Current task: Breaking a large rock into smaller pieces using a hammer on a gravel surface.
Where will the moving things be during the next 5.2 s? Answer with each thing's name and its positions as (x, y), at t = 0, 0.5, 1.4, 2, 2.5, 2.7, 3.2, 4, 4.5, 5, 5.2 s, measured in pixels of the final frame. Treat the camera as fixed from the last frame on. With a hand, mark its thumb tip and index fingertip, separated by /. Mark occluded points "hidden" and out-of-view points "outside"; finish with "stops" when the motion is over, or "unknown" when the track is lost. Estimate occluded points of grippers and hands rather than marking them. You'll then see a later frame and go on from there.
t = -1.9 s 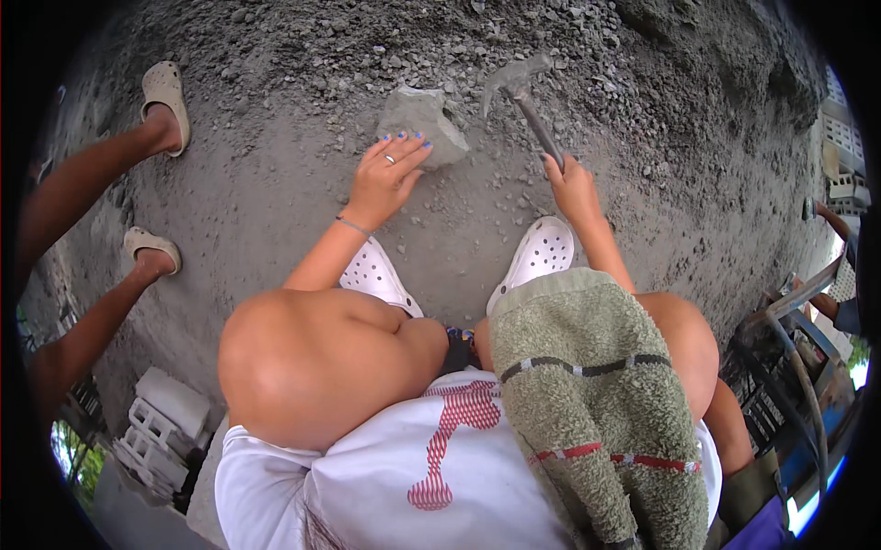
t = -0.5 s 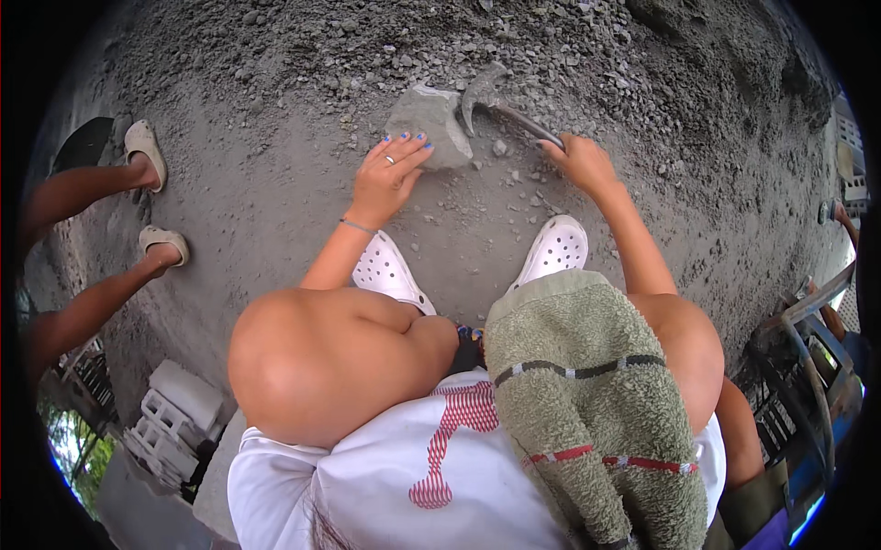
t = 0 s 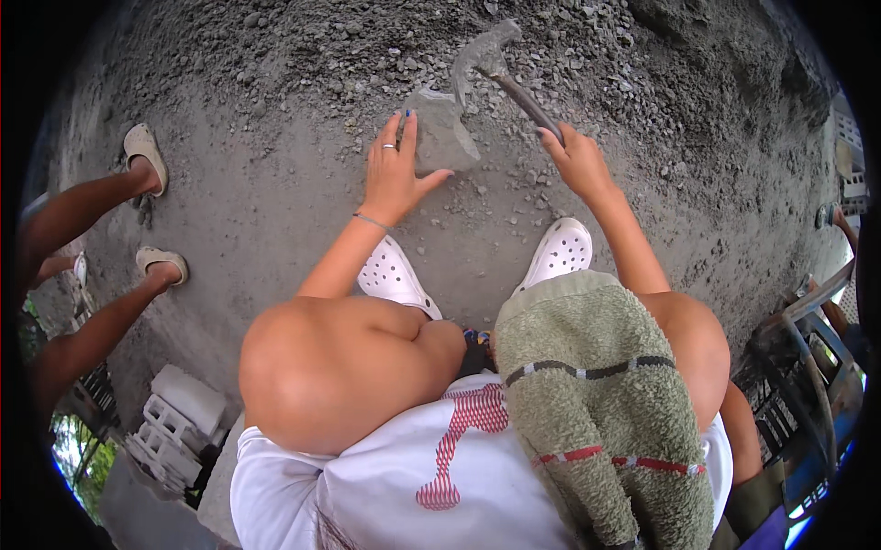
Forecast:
claw hammer: (512, 89) (585, 162) (580, 116) (566, 184) (574, 164) (550, 163) (551, 169) (519, 93) (602, 51) (606, 60) (572, 85)
large gray rock: (439, 132) (439, 142) (440, 144) (437, 142) (437, 144) (437, 144) (437, 145) (440, 143) (424, 147) (439, 138) (430, 144)
left hand: (445, 171)/(413, 115) (442, 188)/(401, 138) (442, 187)/(401, 135) (428, 185)/(446, 138) (430, 182)/(446, 139) unknown
right hand: (539, 135)/(553, 144) (611, 215)/(618, 228) (599, 181)/(606, 190) (589, 205)/(592, 238) (587, 200)/(592, 225) (568, 184)/(580, 212) (567, 189)/(583, 213) (528, 158)/(541, 141) (563, 114)/(570, 102) (587, 117)/(593, 112) (552, 142)/(561, 136)

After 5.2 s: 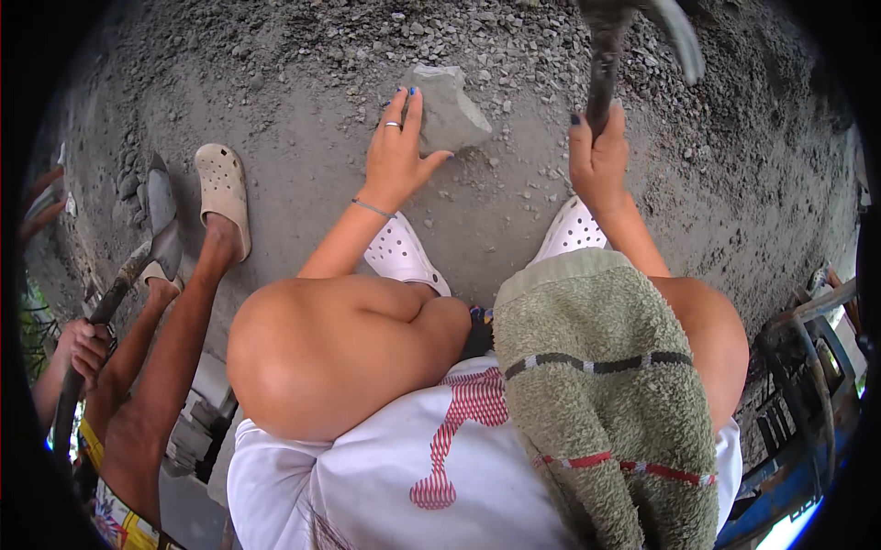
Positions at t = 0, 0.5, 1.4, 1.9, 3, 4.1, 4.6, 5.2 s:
claw hammer: (604, 58) (693, 34) (525, 95) (510, 98) (676, 45) (739, 55) (548, 62) (528, 96)
right hand: (580, 117)/(590, 111) (622, 74)/(623, 73) (541, 140)/(551, 132) (533, 141)/(545, 131) (629, 73)/(627, 80) (710, 76)/(700, 83) (568, 121)/(575, 112) (548, 148)/(555, 140)

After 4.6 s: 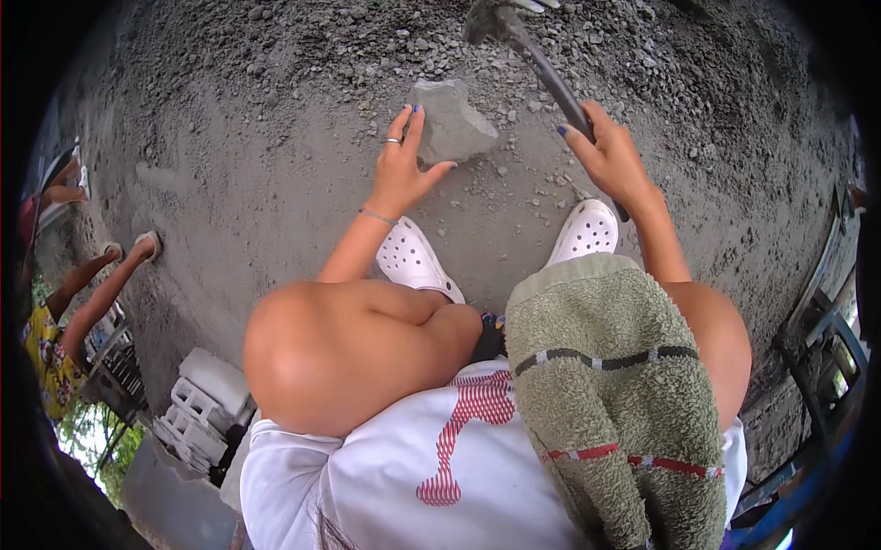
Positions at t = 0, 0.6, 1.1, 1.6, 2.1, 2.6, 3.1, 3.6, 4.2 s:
claw hammer: (545, 71) (531, 106) (547, 107) outside (507, 122) (814, 143) outside (526, 76) (557, 80)
large gray rock: (452, 122) (442, 126) (435, 129) (451, 127) (453, 119) (455, 113) (462, 107) stops
right hand: (568, 128)/(575, 119) (552, 156)/(559, 148) (572, 144)/(576, 142) (713, 85)/(702, 40) (508, 186)/(523, 181) (588, 122)/(620, 95) (632, 77)/(607, 76) (524, 163)/(530, 173) (549, 181)/(548, 192)

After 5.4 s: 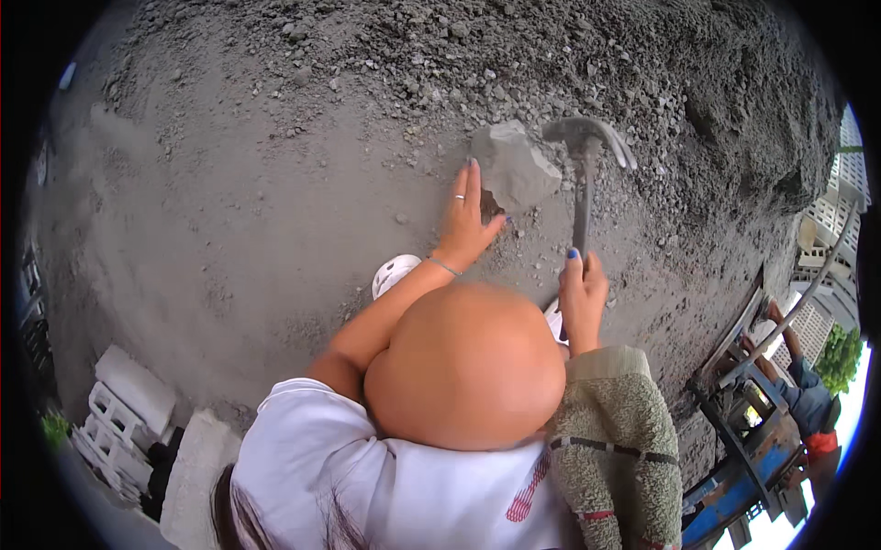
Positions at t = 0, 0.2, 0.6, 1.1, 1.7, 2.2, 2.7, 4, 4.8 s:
claw hammer: (584, 190) (844, 333) (584, 205) (561, 233) (794, 164) (638, 240) (586, 258) (642, 170) (626, 178)
small gray rock chunk: hidden hidden hidden hidden (560, 201) (553, 200) (526, 262) (567, 158) (565, 157)
right hand: (572, 256)/(568, 270) (831, 356)/(804, 304) (566, 269)/(561, 278) (546, 281)/(552, 288) (782, 217)/(759, 223) (658, 277)/(651, 290) (592, 293)/(596, 306) (625, 221)/(628, 210) (617, 222)/(611, 229)

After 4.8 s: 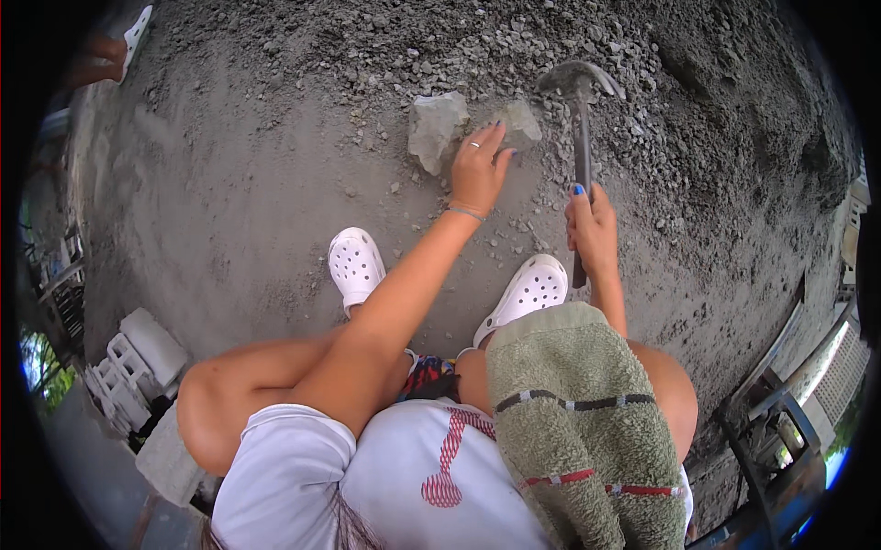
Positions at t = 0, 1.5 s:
claw hammer: (581, 137) (794, 206)
right hand: (575, 189)/(573, 200) (724, 208)/(695, 185)

